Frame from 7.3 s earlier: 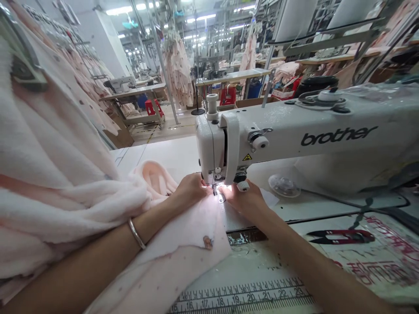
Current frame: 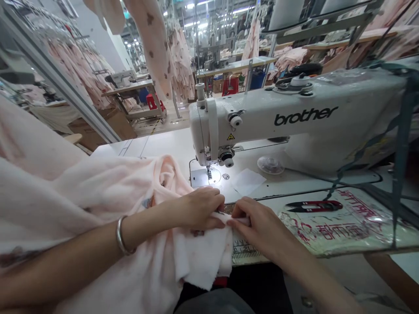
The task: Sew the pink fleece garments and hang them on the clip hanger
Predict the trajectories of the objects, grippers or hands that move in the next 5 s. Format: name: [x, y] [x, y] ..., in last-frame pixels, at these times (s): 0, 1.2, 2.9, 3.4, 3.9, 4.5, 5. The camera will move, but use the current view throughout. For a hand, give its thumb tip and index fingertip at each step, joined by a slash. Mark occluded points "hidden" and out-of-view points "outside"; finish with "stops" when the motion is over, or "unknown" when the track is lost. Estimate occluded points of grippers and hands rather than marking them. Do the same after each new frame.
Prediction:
pink fleece garment with bear print: [121, 209] [136, 203] hidden [127, 191] [128, 191] [131, 184] [136, 182]
left hand: [224, 227]/[221, 213] [229, 215]/[226, 216] unknown

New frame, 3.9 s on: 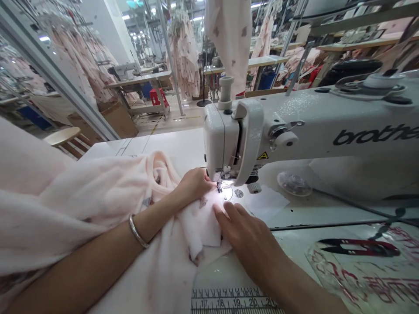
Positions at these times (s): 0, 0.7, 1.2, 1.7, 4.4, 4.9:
pink fleece garment with bear print: [118, 209] [124, 199] [129, 198] [59, 254] hidden hidden
right hand: [240, 228]/[218, 213] [239, 221]/[221, 218] [231, 224]/[215, 209] [198, 277]/[184, 233] unknown

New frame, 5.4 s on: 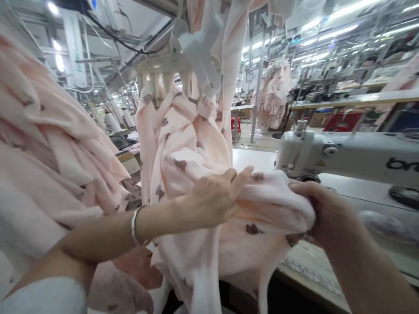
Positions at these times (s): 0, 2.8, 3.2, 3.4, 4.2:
pink fleece garment with bear print: [213, 205] [219, 191] [218, 185] [225, 187] [230, 183]
left hand: [237, 195]/[249, 165] [254, 203]/[246, 205] [281, 241]/[288, 233] [286, 238]/[286, 230] [294, 228]/[289, 230]

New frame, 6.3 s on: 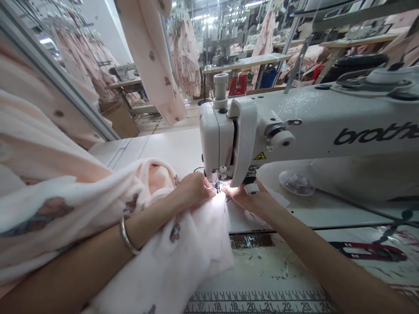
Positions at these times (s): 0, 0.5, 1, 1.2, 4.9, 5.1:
left hand: [213, 191]/[203, 197] [212, 189]/[207, 194] [211, 186]/[209, 188] [212, 186]/[207, 190] unknown

